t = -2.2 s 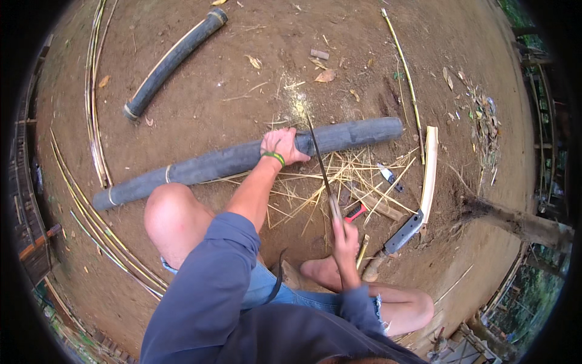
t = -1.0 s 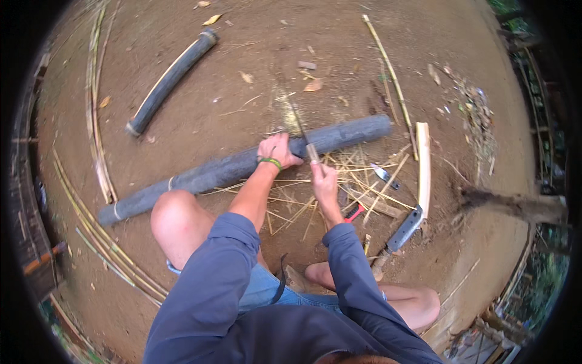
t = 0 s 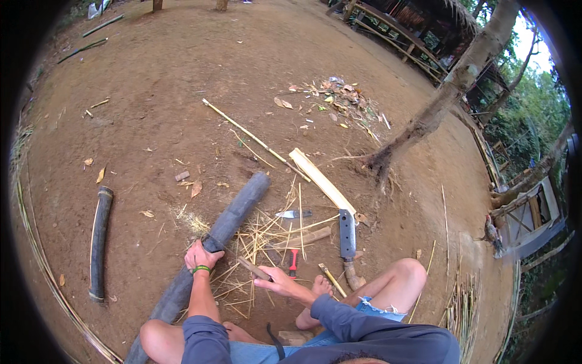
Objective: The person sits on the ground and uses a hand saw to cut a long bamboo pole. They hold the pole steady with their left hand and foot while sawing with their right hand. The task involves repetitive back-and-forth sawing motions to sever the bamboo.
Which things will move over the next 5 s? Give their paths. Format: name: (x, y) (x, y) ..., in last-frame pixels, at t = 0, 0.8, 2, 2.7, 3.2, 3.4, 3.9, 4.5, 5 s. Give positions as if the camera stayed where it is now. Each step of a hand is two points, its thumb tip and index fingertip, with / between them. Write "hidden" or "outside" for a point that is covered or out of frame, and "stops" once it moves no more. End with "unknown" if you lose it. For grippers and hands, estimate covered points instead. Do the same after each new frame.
hand saw with wooden handle: (233, 255) (224, 248) (228, 243) (224, 241) (221, 241) (234, 252) (243, 255) (239, 253) (246, 230)
long dark bamboo pole: (193, 271) (192, 274) (191, 282) (188, 276) (189, 278) (187, 280) (187, 279) (186, 277) (198, 285)
left hand: (222, 254)/(202, 247) (223, 256)/(203, 247) (229, 253)/(205, 244) (223, 250)/(203, 243) (224, 251)/(205, 244) (219, 251)/(201, 242) (222, 252)/(204, 244) (220, 248)/(203, 241) (234, 256)/(211, 246)
right hand: (253, 282)/(253, 274) (244, 267)/(248, 268) (248, 258)/(256, 264) (243, 256)/(252, 264) (241, 255)/(252, 262) (256, 268)/(262, 274) (267, 273)/(271, 278) (261, 265)/(267, 271) (282, 259)/(287, 269)

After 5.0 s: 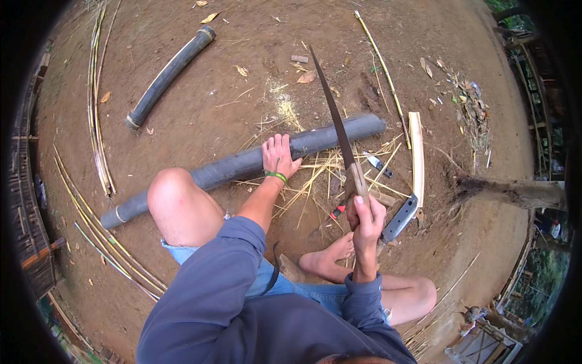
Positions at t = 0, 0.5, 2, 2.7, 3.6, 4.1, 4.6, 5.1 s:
hand saw with wooden handle: (345, 146) (325, 157) (308, 159) (304, 148) (304, 143) (305, 153) (299, 132) (308, 159)
long dark bamboo pole: (246, 163) (246, 168) (241, 163) (241, 161) (241, 156) (241, 156) (239, 153) (238, 152)
left hand: (299, 160)/(286, 136) (290, 164)/(285, 139) (294, 140)/(280, 138) (296, 154)/(283, 131) (294, 135)/(279, 132) (293, 134)/(279, 132) (290, 129)/(276, 128) (292, 144)/(274, 133)
right hand: (357, 197)/(352, 210) (335, 196)/(334, 205) (320, 193)/(322, 207) (316, 173)/(317, 188) (315, 171)/(316, 183) (314, 181)/(315, 190) (311, 160)/(311, 172) (318, 183)/(316, 191)

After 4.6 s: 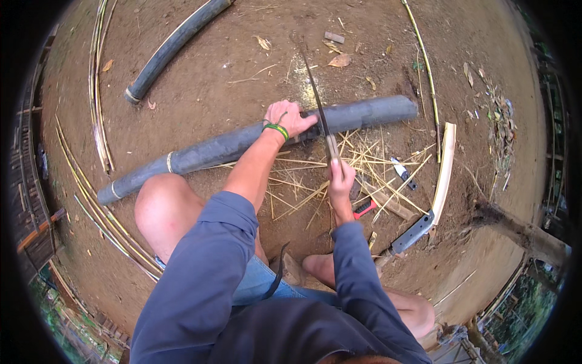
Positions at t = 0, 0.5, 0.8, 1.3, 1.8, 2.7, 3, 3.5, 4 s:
hand saw with wooden handle: (325, 126) (330, 159) (325, 130) (324, 114) (327, 133) (335, 170) (334, 164) (332, 154) (323, 117)
left hand: (315, 120)/(298, 115) (315, 137)/(295, 120) (315, 136)/(296, 118) (312, 136)/(300, 115) (311, 136)/(300, 114) (308, 132)/(295, 112) (309, 134)/(296, 112) (307, 133)/(294, 112) (315, 135)/(302, 111)
right hand: (334, 160)/(331, 173) (338, 189)/(334, 196) (331, 166)/(329, 174) (333, 146)/(331, 162) (335, 168)/(334, 177) (345, 210)/(339, 214) (340, 204)/(337, 206) (340, 190)/(337, 197) (327, 143)/(326, 154)

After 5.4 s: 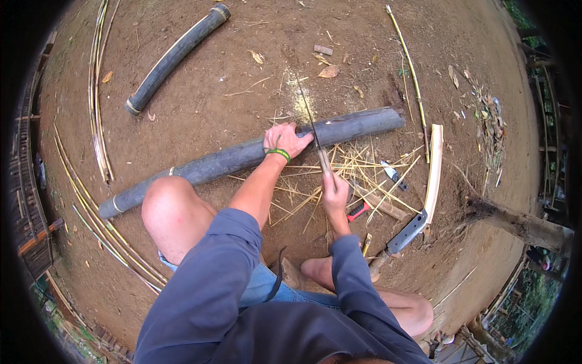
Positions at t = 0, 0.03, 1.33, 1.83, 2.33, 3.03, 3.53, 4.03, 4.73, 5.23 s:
hand saw with wooden handle: (317, 142) (321, 153) (318, 141) (326, 179) (327, 159) (327, 167) (319, 126) (351, 166) (328, 173) (325, 169)
left hand: (309, 136)/(293, 132) (309, 136)/(293, 132) (307, 150)/(293, 129) (305, 151)/(293, 129) (308, 150)/(296, 128) (306, 148)/(295, 126) (308, 147)/(298, 126) (312, 161)/(300, 134) (312, 143)/(299, 132) (312, 143)/(299, 135)
right hand: (327, 177)/(326, 188) (328, 185)/(327, 195) (329, 177)/(328, 187) (335, 202)/(333, 210) (334, 189)/(332, 196) (335, 190)/(329, 198) (328, 157)/(326, 172) (357, 206)/(352, 218) (337, 203)/(336, 217) (331, 197)/(330, 205)

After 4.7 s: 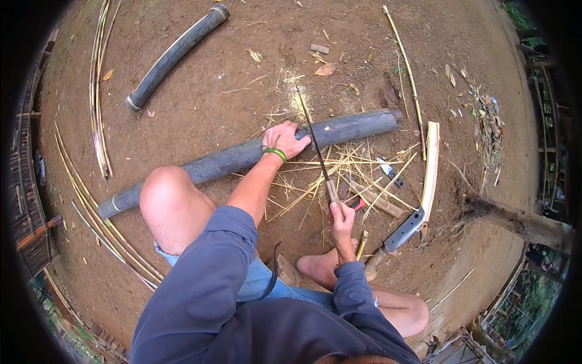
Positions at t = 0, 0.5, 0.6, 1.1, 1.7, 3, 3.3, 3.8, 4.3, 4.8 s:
hand saw with wooden handle: (324, 168) (321, 164) (314, 131) (323, 177) (313, 127) (314, 134) (311, 132) (310, 126) (330, 190) (323, 167)
left hand: (308, 139)/(296, 128) (309, 139)/(296, 131) (310, 139)/(296, 131) (306, 152)/(294, 129) (308, 153)/(298, 131) (307, 153)/(297, 132) (305, 150)/(294, 129) (304, 150)/(292, 126) (302, 151)/(294, 129) (305, 148)/(296, 126)
right hand: (333, 199)/(332, 212) (327, 192)/(326, 200) (322, 165)/(322, 177) (332, 205)/(329, 213) (322, 160)/(324, 171) (323, 168)/(323, 178) (321, 167)/(321, 177) (316, 151)/(315, 165) (331, 219)/(329, 223) (330, 197)/(330, 206)

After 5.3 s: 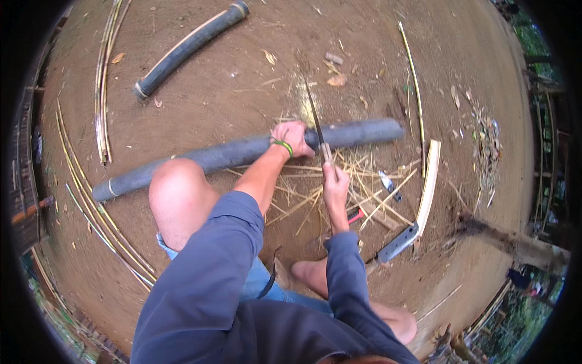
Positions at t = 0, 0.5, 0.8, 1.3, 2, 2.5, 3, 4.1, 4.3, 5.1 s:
hand saw with wooden handle: (321, 137) (316, 129) (344, 148) (364, 159) (327, 161) (320, 154) (321, 161) (319, 157) (314, 140) (315, 128)
long dark bamboo pole: (249, 151) (248, 150) (249, 158) (247, 164) (244, 159) (250, 153) (250, 150) stops
left hand: (310, 155)/(302, 134) (309, 154)/(300, 132) (306, 159)/(303, 133) (287, 172)/(285, 146) (280, 161)/(281, 136) (305, 138)/(287, 129) (307, 135)/(287, 128) (307, 129)/(286, 130) (307, 129)/(286, 130) (304, 149)/(290, 129)
right hand: (328, 172)/(325, 184) (322, 152)/(320, 167) (344, 194)/(337, 199) (360, 213)/(353, 213) (335, 196)/(332, 205) (332, 183)/(329, 196) (332, 191)/(329, 206) (328, 187)/(325, 200) (326, 171)/(323, 187) (324, 161)/(322, 174)

